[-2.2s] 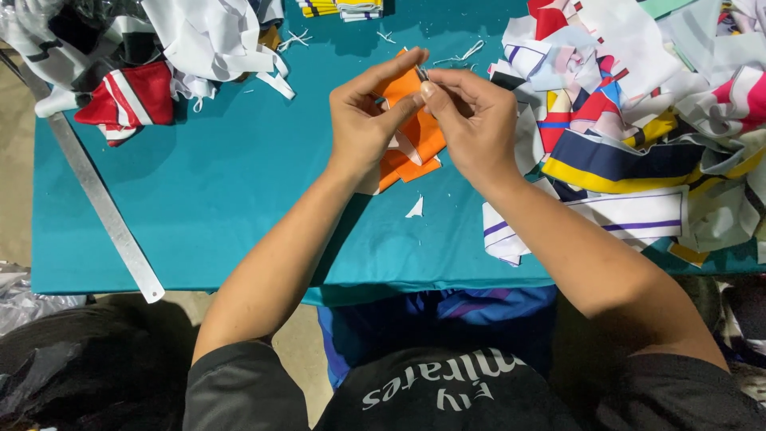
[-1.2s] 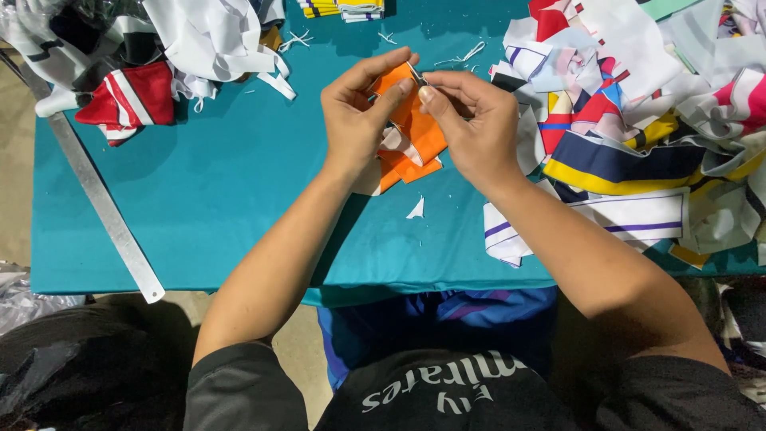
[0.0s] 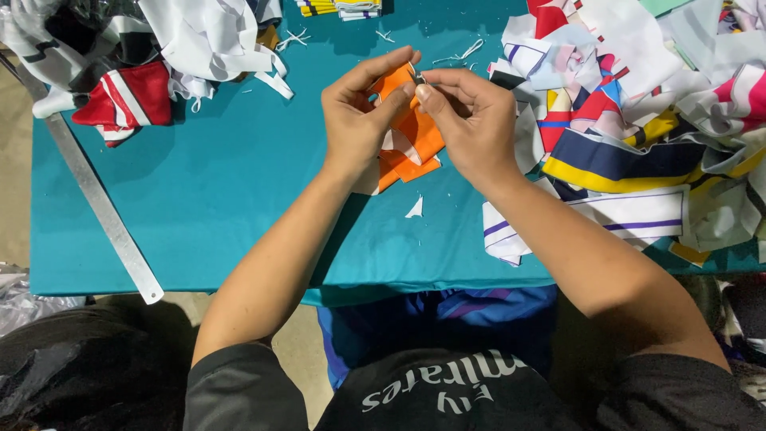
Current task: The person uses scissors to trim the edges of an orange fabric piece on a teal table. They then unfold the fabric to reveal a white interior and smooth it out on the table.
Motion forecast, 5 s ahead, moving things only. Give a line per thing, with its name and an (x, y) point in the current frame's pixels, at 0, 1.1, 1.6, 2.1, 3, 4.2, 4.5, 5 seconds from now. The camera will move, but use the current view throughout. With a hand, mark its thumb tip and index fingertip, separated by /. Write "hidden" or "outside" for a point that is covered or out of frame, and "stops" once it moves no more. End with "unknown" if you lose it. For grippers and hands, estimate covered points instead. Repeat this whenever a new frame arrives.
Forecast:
left hand: (413, 84)/(408, 53) (417, 88)/(412, 52) (419, 89)/(412, 53) (413, 83)/(412, 53) (398, 70)/(400, 63) (405, 80)/(394, 54) stops

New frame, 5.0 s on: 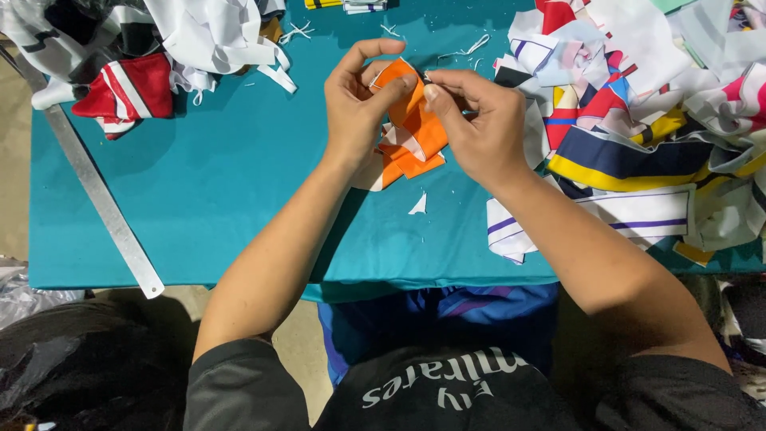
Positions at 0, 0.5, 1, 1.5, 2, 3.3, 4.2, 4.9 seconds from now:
left hand: (409, 77)/(403, 50) (408, 77)/(402, 49) (408, 73)/(406, 66) (406, 69)/(410, 63) (405, 65)/(409, 63) (410, 73)/(416, 75) stops

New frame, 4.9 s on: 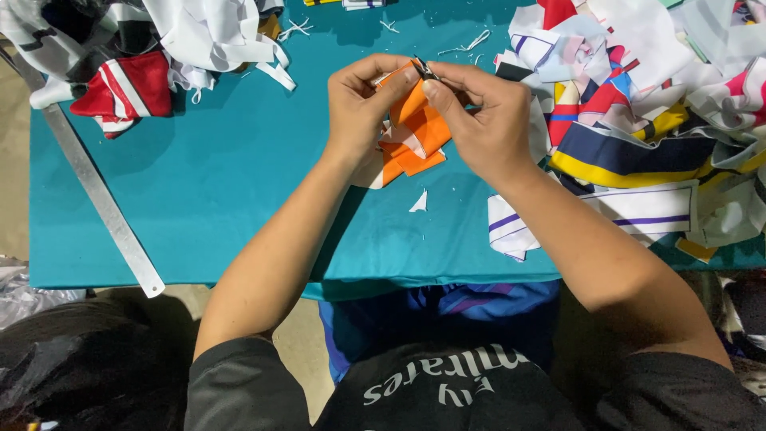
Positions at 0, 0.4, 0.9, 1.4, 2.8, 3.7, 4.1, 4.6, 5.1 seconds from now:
left hand: (412, 71)/(418, 68) (412, 72)/(418, 68) (410, 72)/(416, 69) (411, 72)/(415, 72) (406, 76)/(414, 80) (406, 77)/(414, 83) stops

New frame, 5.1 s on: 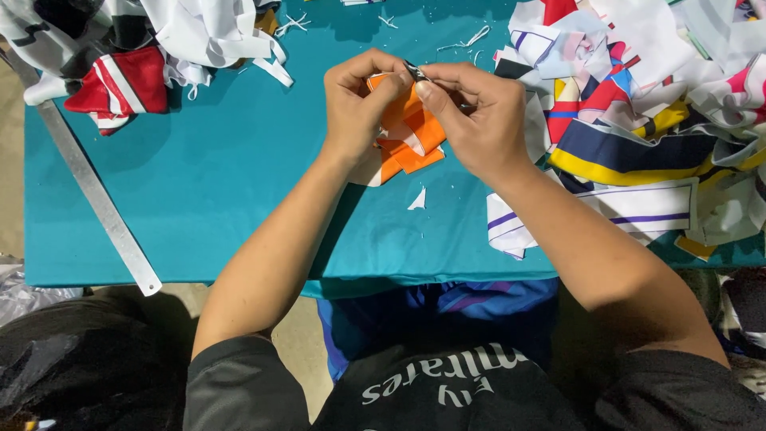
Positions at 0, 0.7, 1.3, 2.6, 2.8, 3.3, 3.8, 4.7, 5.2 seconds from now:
thread snips with black blades: (418, 73) (418, 77) (413, 75) (449, 69) (448, 70) (443, 84) stops
long orange fabric strip with white back: (407, 109) (404, 109) (403, 109) (407, 104) (408, 103) (413, 105) (406, 100) (435, 52) (463, 44)
left hand: (400, 75)/(410, 82) (400, 73)/(408, 82) (402, 75)/(409, 82) (399, 59)/(411, 58) (402, 60)/(414, 61) (415, 66)/(421, 73) (394, 50)/(402, 49) (354, 26)/(365, 34) (372, 38)/(358, 12)
right hand: (419, 89)/(417, 65) (421, 88)/(417, 71) (417, 91)/(412, 68) (430, 72)/(440, 44) (435, 67)/(435, 78) (466, 76)/(454, 31) (409, 109)/(432, 129) (487, 46)/(494, 65) (478, 44)/(449, 28)

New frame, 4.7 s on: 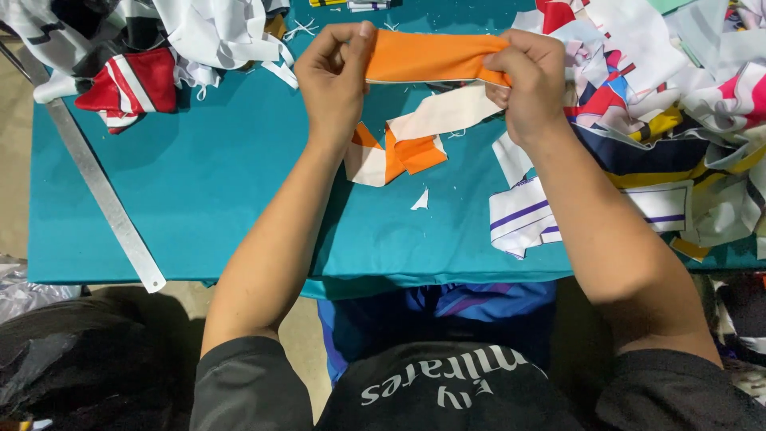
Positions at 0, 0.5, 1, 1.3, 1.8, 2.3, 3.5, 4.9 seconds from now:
long orange fabric strip with white back: (440, 57) (467, 50) (463, 61) (465, 60) (423, 96) (433, 88) (502, 121) (525, 116)
folded orange and white fabric piece: (393, 159) (393, 159) (393, 159) (393, 159) (393, 159) (393, 159) (442, 94) (455, 90)
left hand: (364, 31)/(373, 39) (380, 43)/(367, 18) (443, 110)/(449, 116) (471, 133)/(452, 123) (414, 67)/(423, 32) (380, 49)/(399, 41) (427, 102)/(422, 82) (409, 74)/(444, 84)
right hand: (489, 52)/(496, 71) (482, 50)/(453, 35) (466, 63)/(457, 6) (462, 61)/(456, 5) (453, 60)/(457, 16) (452, 100)/(431, 103) (467, 39)/(453, 44) (501, 14)/(491, 31)

